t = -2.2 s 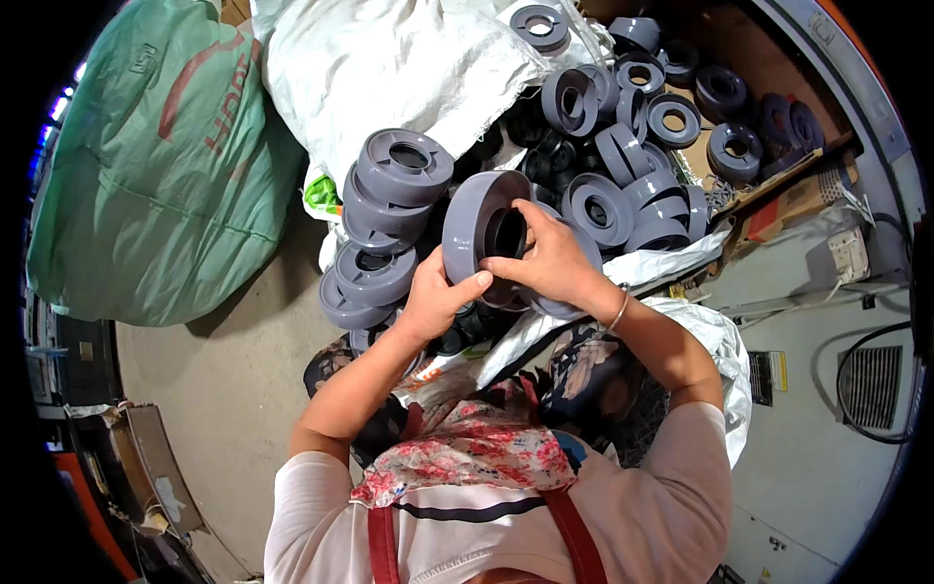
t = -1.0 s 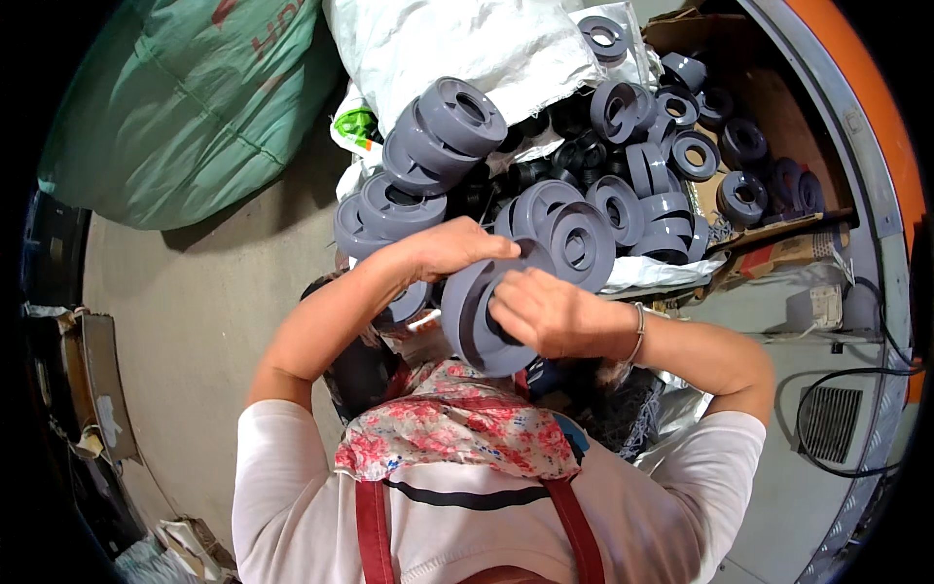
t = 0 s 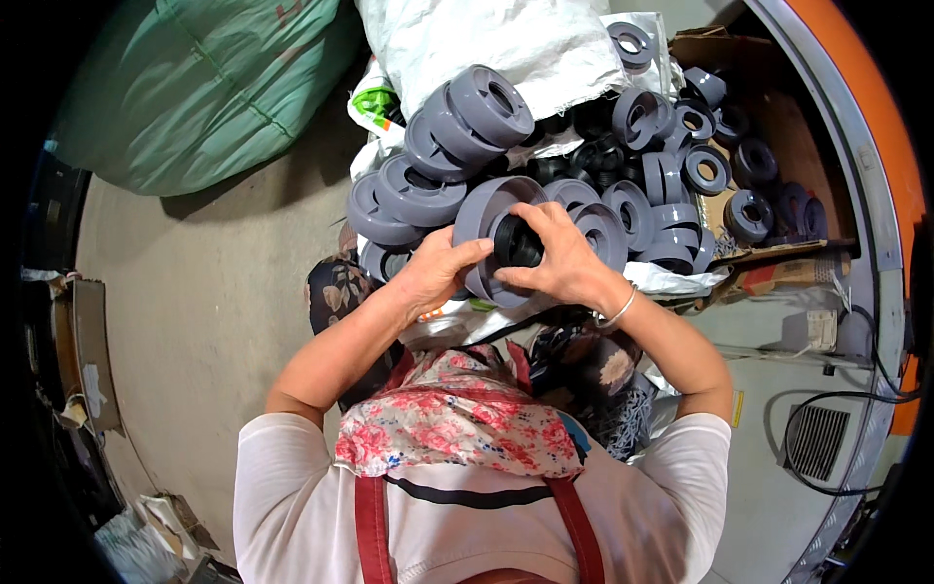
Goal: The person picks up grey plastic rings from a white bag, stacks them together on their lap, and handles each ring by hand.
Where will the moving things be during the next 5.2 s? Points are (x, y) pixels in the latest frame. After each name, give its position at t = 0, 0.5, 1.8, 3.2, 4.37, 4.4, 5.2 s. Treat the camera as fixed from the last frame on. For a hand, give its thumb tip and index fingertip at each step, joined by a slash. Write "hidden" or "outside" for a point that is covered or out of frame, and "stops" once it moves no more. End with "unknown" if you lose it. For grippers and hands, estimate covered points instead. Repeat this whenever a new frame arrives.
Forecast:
grey plastic ring: (501, 238) (503, 243) (485, 229) (539, 117) (662, 81) (687, 48) hidden
stack of grey plastic rings: (441, 158) (441, 158) (441, 158) (442, 152) (488, 83) (482, 52) hidden
left hand: (489, 240)/(499, 226) (491, 247)/(503, 232) (487, 267)/(487, 236) (378, 169)/(369, 177) (373, 126)/(354, 32) (343, 102)/outside (396, 269)/(390, 212)
right hand: (511, 271)/(516, 212) (515, 274)/(513, 216) (524, 223)/(524, 265) (552, 109)/(557, 114) (587, 138)/(636, 85) (582, 115)/(645, 50) (545, 157)/(564, 153)

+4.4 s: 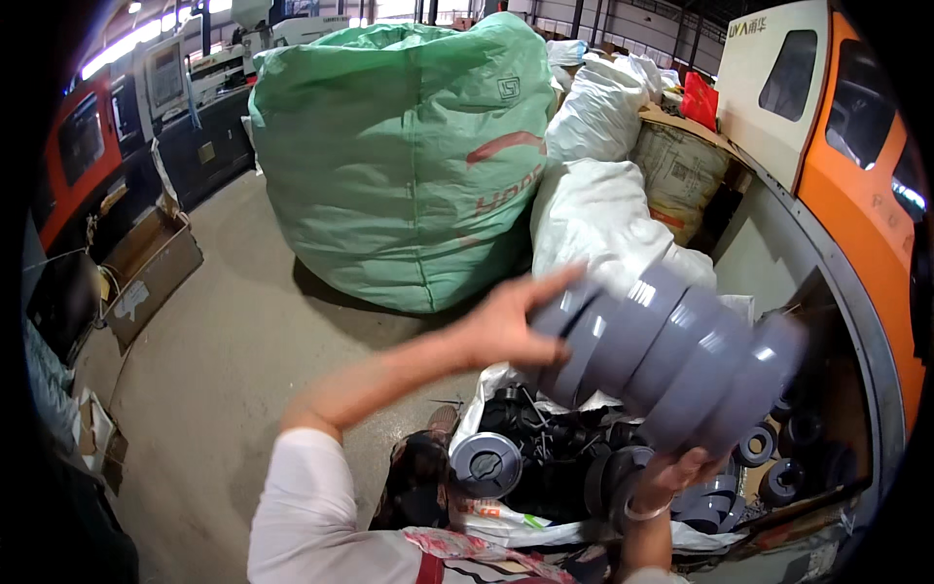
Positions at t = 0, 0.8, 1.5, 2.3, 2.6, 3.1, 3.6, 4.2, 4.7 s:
grey plastic ring: (486, 466) (496, 463) (507, 452) (600, 454) (572, 446) (558, 435) (582, 442) (578, 445) (536, 429)
grey plastic ring: (630, 485) (630, 485) (670, 470) (643, 471) (643, 471) (643, 471) (643, 471) (643, 471) (635, 480)
black threaded plastic cap: hidden hidden hidden hidden hidden hidden (590, 446) (586, 452) (540, 433)
left hand: (567, 354)/(579, 266) (483, 461)/(499, 416) (500, 439)/(503, 432) (562, 416)/(562, 425) (557, 431)/(557, 434) (563, 433)/(558, 434) (570, 439)/(576, 439) (574, 449)/(579, 440) (560, 488)/(581, 432)
right hand: (691, 414)/(738, 375) (640, 422)/(653, 421) (637, 500)/(656, 481) (594, 505)/(593, 489) (620, 457)/(626, 449) (623, 429)/(628, 425) (581, 461)/(602, 425) (580, 462)/(595, 456) (651, 476)/(667, 455)

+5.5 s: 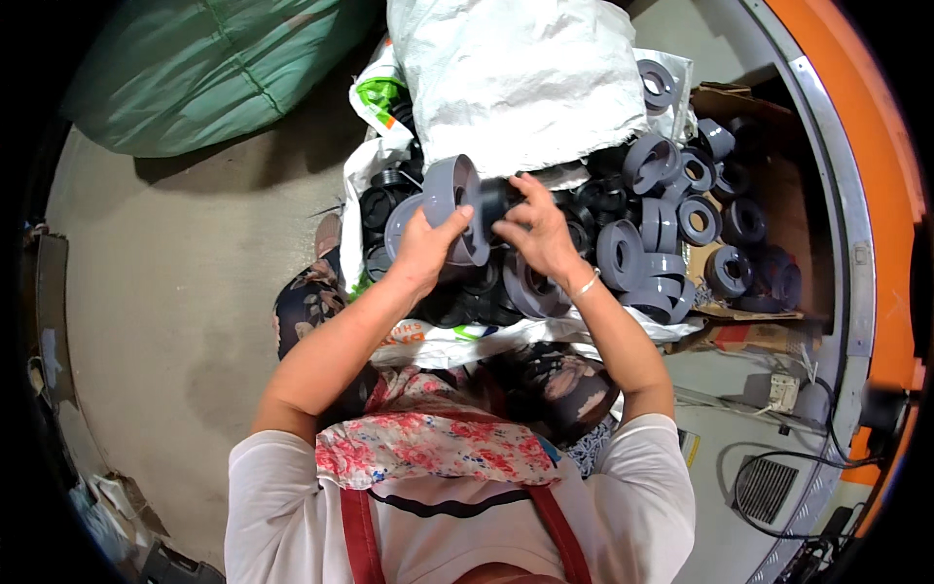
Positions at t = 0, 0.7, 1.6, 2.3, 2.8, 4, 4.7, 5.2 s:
grey plastic ring: (455, 210) (491, 236) (444, 221) stops
grey plastic ring: (534, 282) (534, 282) (535, 269) (509, 232) (508, 254) (489, 238) hidden hidden
grey plastic ring: (620, 255) (620, 255) (620, 255) (620, 255) (620, 255) (582, 205) (502, 224) (495, 224)
black threaded plastic cap: (498, 203) (506, 233) (449, 219) (449, 219) (449, 219) hidden hidden hidden
black threaded plastic cap: hidden hidden hidden (521, 232) (515, 257) hidden hidden hidden
left hand: (467, 208)/(465, 204) (481, 242)/(488, 228) (516, 284)/(477, 224) (496, 225)/(505, 226) (491, 240)/(505, 238) (509, 238)/(505, 219) (490, 218)/(493, 225) (487, 218)/(491, 218)
right hand: (502, 226)/(511, 216) (499, 241)/(515, 227) (552, 258)/(568, 234) (518, 263)/(529, 220) (527, 284)/(510, 236) (564, 261)/(574, 223) (509, 196)/(506, 183) (512, 185)/(529, 172)

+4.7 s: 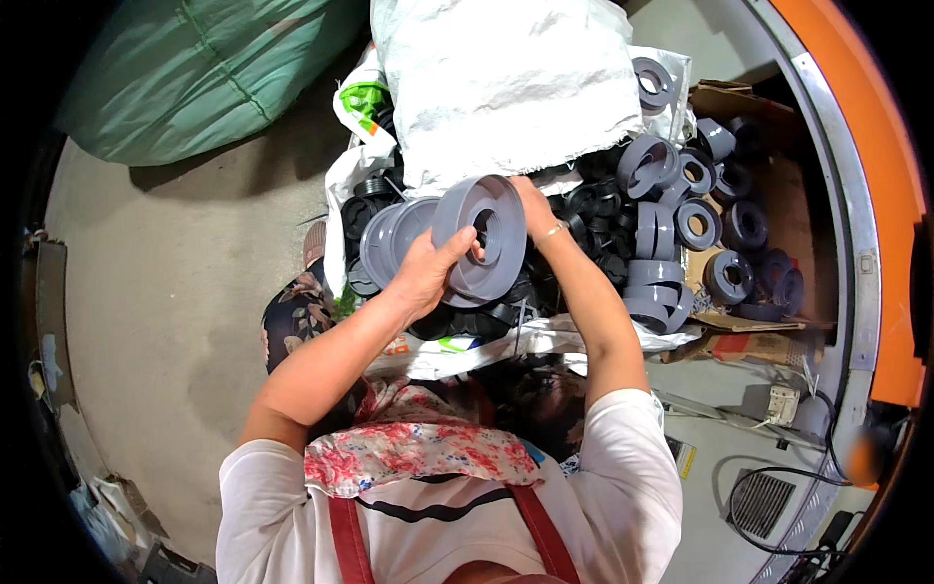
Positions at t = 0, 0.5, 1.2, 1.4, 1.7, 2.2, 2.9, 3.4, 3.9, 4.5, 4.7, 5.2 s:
grey plastic ring: (480, 238) (475, 235) (500, 236) (507, 246) (505, 248) (516, 241) (512, 251) (503, 196) (514, 198) (518, 214) (537, 216) (500, 182)
black threaded plastic cap: hidden hidden (518, 235) (520, 245) (525, 248) (528, 254) (522, 255) hidden hidden (532, 219) (521, 208) (495, 182)
left hand: (470, 231)/(475, 237) (468, 231)/(473, 229) (487, 237)/(494, 234) (486, 248)/(495, 239) (493, 259)/(503, 243) (512, 284)/(507, 253) (508, 278)/(508, 257) (497, 255)/(497, 177) (510, 249)/(502, 174) (505, 258)/(502, 218) (509, 276)/(536, 208) (500, 254)/(508, 207)
right hand: (499, 202)/(496, 189) (502, 190)/(521, 177) (515, 261)/(530, 221) (519, 279)/(528, 212) (513, 277)/(536, 213) (545, 229)/(523, 261) (532, 246)/(527, 284) (646, 530)/(630, 529) (674, 579)/outside (515, 242)/(547, 187) (572, 191)/(522, 210) (599, 177)/(630, 173)

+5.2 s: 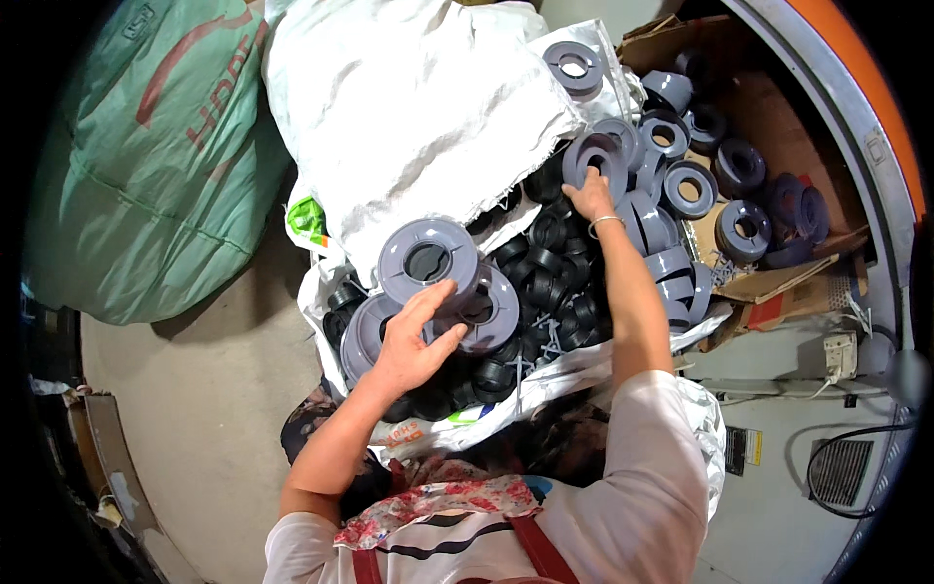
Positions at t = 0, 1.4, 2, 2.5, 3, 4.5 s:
grey plastic ring: (428, 263) (405, 308) stops
grey plastic ring: (594, 166) (480, 314) (490, 341) (484, 312) (426, 264) (420, 270)
grey plastic ring: (667, 314) (667, 314) (667, 314) (667, 314) (658, 312) (476, 330)
black threaded plastic cap: hidden (531, 283) (498, 349) (502, 313) (423, 262) (411, 268)
left hand: (458, 331)/(448, 282) (465, 313)/(481, 305) (469, 344)/(487, 322) (493, 356)/(487, 315) (472, 320)/(452, 265) (474, 339)/(486, 313)
right hand: (562, 190)/(594, 170) (534, 305)/(542, 269) (527, 362)/(492, 316) (496, 319)/(509, 319) (664, 307)/(659, 297) (503, 323)/(524, 295)

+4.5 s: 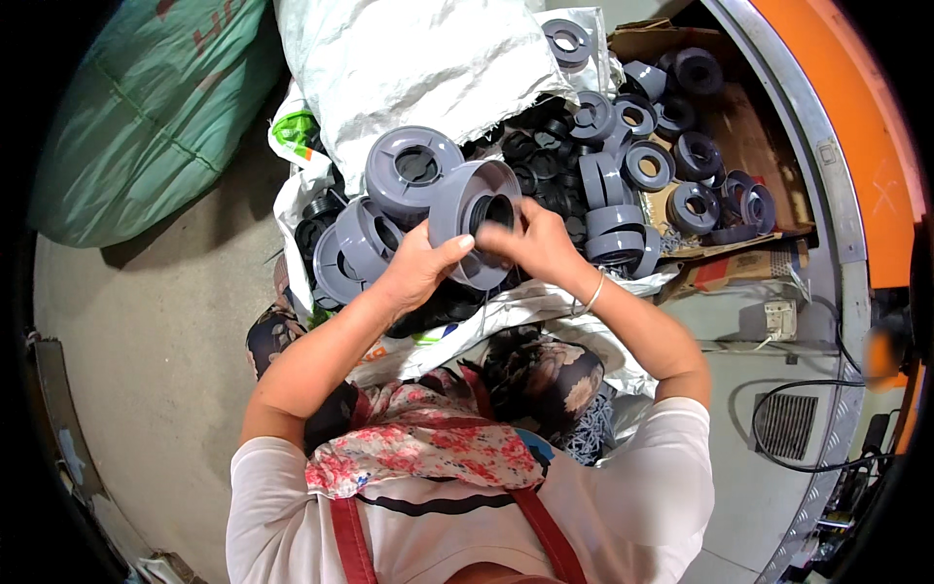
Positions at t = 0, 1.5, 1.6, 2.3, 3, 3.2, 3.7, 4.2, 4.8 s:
grey plastic ring: (474, 222) (438, 151) stops
grey plastic ring: (617, 247) (577, 242) (563, 243) (483, 230) (486, 234) (491, 219) (459, 123) stops
grey plastic ring: (614, 220) (614, 220) (614, 220) (614, 220) (614, 220) (614, 220) (609, 237) (492, 241) (495, 237)
black threaded plastic cap: (492, 219) (441, 147) (441, 147) (441, 147) (441, 147) (441, 147) hidden hidden hidden
black threaded plastic cap: hidden hidden hidden (503, 218) (497, 241) (516, 232) (468, 112) stops
black threaded plastic cap: hidden hidden hidden hidden hidden hidden hidden (515, 193) (516, 235)
left hand: (468, 233)/(475, 218) (486, 288)/(517, 256) (487, 288)/(523, 260) (480, 235)/(488, 229) (484, 252)/(483, 231) (491, 273)/(473, 203) (486, 232)/(488, 180) (493, 253)/(494, 248) (488, 242)/(497, 234)
right hand: (487, 232)/(504, 215) (590, 236)/(594, 211) (569, 242)/(572, 214) (523, 246)/(527, 239) (509, 223)/(507, 242) (509, 243)/(516, 217) (577, 239)/(606, 229) (520, 207)/(528, 181) (510, 259)/(523, 208)

